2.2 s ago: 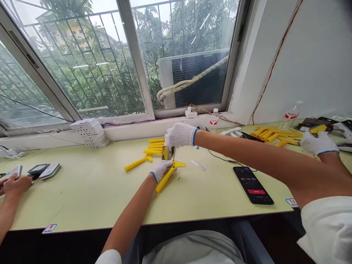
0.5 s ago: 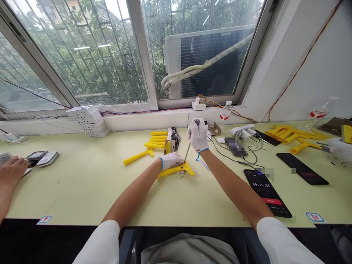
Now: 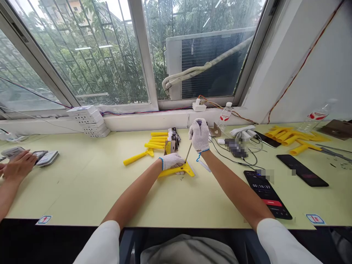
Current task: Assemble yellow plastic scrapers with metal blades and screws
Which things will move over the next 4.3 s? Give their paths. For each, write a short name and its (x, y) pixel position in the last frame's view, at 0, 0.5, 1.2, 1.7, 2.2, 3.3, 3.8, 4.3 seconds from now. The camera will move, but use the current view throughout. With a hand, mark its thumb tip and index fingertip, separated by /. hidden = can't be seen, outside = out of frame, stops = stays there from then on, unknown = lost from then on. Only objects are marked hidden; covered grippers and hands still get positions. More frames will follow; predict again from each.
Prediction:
red-handled screwdriver: (191, 143) (190, 145) (186, 143) (183, 144) (188, 139) (199, 149) (194, 149) (196, 148)
yellow plastic scraper: (178, 170) (178, 169) (176, 166) (179, 168) hidden (187, 180) (185, 182) (185, 183)
right hand: (195, 122)/(194, 125) (189, 134)/(187, 131) (185, 134)/(179, 135) (177, 135)/(173, 135) (184, 131)/(183, 133) (201, 142)/(191, 143) (194, 143)/(182, 143) (195, 141)/(184, 142)

